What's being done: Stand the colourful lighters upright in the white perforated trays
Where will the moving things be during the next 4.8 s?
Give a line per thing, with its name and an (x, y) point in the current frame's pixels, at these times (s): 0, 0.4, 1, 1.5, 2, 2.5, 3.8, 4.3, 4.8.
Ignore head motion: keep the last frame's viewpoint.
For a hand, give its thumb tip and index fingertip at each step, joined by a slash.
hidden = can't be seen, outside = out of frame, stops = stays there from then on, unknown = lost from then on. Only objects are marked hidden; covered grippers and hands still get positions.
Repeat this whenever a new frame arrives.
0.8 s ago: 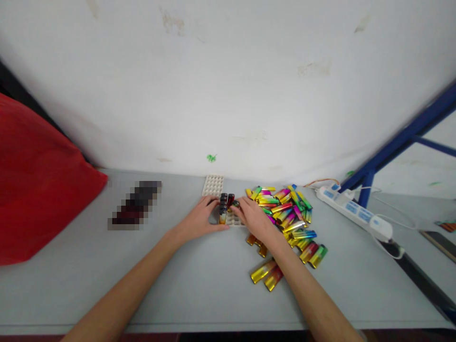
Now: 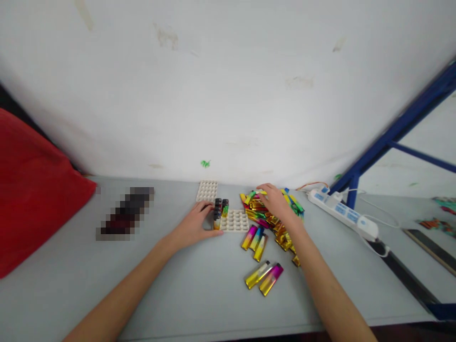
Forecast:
silver and gold lighter: hidden hidden (258, 193) (254, 199) (248, 214) (246, 214) (225, 213) stops
right hand: (258, 195)/(253, 193) (260, 200)/(256, 197) (258, 195)/(254, 191) (246, 192)/(250, 202) (237, 210)/(249, 222) (236, 211)/(245, 223) (251, 204)/(247, 204) (259, 206)/(255, 201) (249, 203)/(252, 198)

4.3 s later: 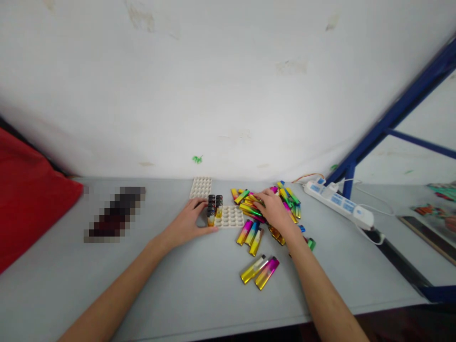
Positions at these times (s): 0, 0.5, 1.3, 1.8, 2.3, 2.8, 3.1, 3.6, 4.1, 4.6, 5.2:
green and gold lighter: hidden (250, 196) (249, 200) (248, 203) (230, 213) (221, 215) stops
silver and gold lighter: hidden hidden hidden hidden hidden hidden hidden hidden (258, 194) (243, 207) (242, 209)
green and gold lighter: (242, 197) (242, 197) (242, 197) (242, 197) (242, 197) (242, 197) (242, 197) (242, 198) (226, 196) stops
right hand: (255, 201)/(250, 196) (243, 198)/(247, 193) (240, 193)/(248, 211) (239, 197)/(242, 211) (224, 210)/(232, 219) (217, 219)/(222, 218) (239, 202)/(237, 202) (255, 203)/(253, 202) (256, 189)/(258, 190) (230, 203)/(239, 216) (229, 208)/(240, 222)

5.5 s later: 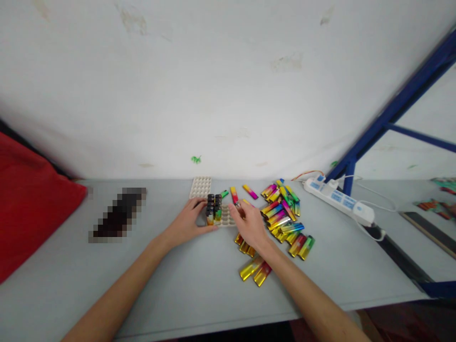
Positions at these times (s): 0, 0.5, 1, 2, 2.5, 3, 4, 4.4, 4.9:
silver and gold lighter: (239, 207) (221, 213) (218, 219) (214, 219) stops
magenta and gold lighter: (250, 192) (250, 192) (250, 192) (250, 188) (242, 199) (249, 197) (243, 201) (231, 208) (226, 206)
left hand: (217, 227)/(213, 206) (217, 227)/(213, 207) (217, 226)/(214, 207) (210, 226)/(211, 206) (210, 231)/(211, 209) (203, 231)/(202, 210) (214, 233)/(211, 212) stops
right hand: (230, 205)/(238, 218) (225, 211)/(226, 218) (216, 224)/(223, 225) (252, 182)/(252, 188) (242, 189)/(238, 194) (242, 187)/(243, 202) (235, 196)/(238, 208) (227, 206)/(230, 213) (225, 211)/(226, 210)

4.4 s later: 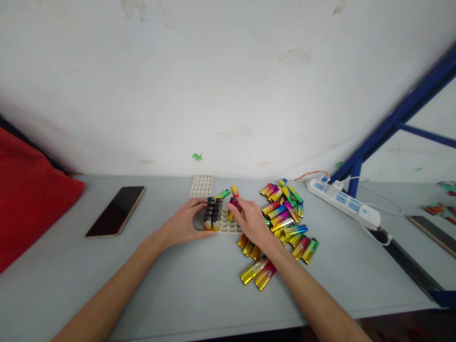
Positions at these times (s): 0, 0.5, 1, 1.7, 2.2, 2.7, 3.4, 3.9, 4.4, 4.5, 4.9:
pink and gold lighter: hidden hidden hidden (251, 204) (249, 199) (245, 203) (243, 202) (232, 208) (228, 209) stops
right hand: (227, 205)/(231, 212) (226, 210)/(226, 210) (239, 202)/(234, 197) (249, 203)/(246, 203) (241, 192)/(249, 201) (238, 192)/(242, 209) (234, 198)/(237, 208) (226, 210)/(231, 214) (225, 214)/(232, 214) (227, 209)/(232, 214) (236, 202)/(232, 199)

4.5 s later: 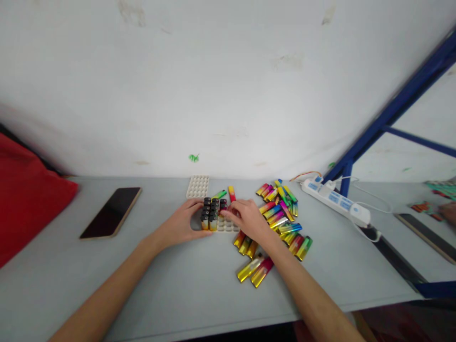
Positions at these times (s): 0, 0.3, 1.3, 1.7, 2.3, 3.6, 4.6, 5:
red and gold lighter: (232, 194) (232, 194) (245, 197) (245, 199) (241, 201) (222, 214) stops
green and gold lighter: (220, 195) (220, 195) (220, 195) (220, 195) (220, 195) (220, 195) (245, 203) (244, 205)
right hand: (223, 210)/(228, 215) (232, 203)/(228, 199) (246, 186)/(245, 188) (235, 191)/(239, 206) (232, 197)/(235, 208) (232, 195)/(226, 195) (243, 189)/(239, 196) (232, 199)/(245, 214)

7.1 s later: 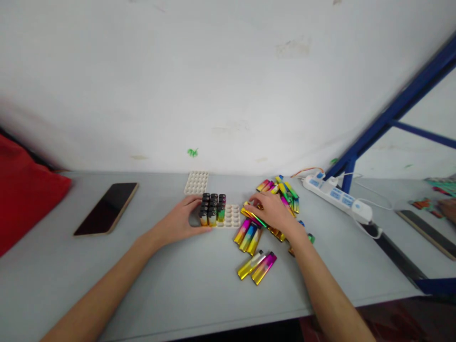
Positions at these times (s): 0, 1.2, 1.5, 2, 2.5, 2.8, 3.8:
green and gold lighter: (255, 219) (246, 193) (247, 195) (248, 202) (229, 212) (223, 217) (220, 217)
right hand: (246, 206)/(249, 203) (243, 194)/(245, 185) (243, 189)/(240, 194) (236, 197)/(245, 212) (223, 208)/(235, 220) (216, 221)/(224, 223) (240, 234)/(238, 227)

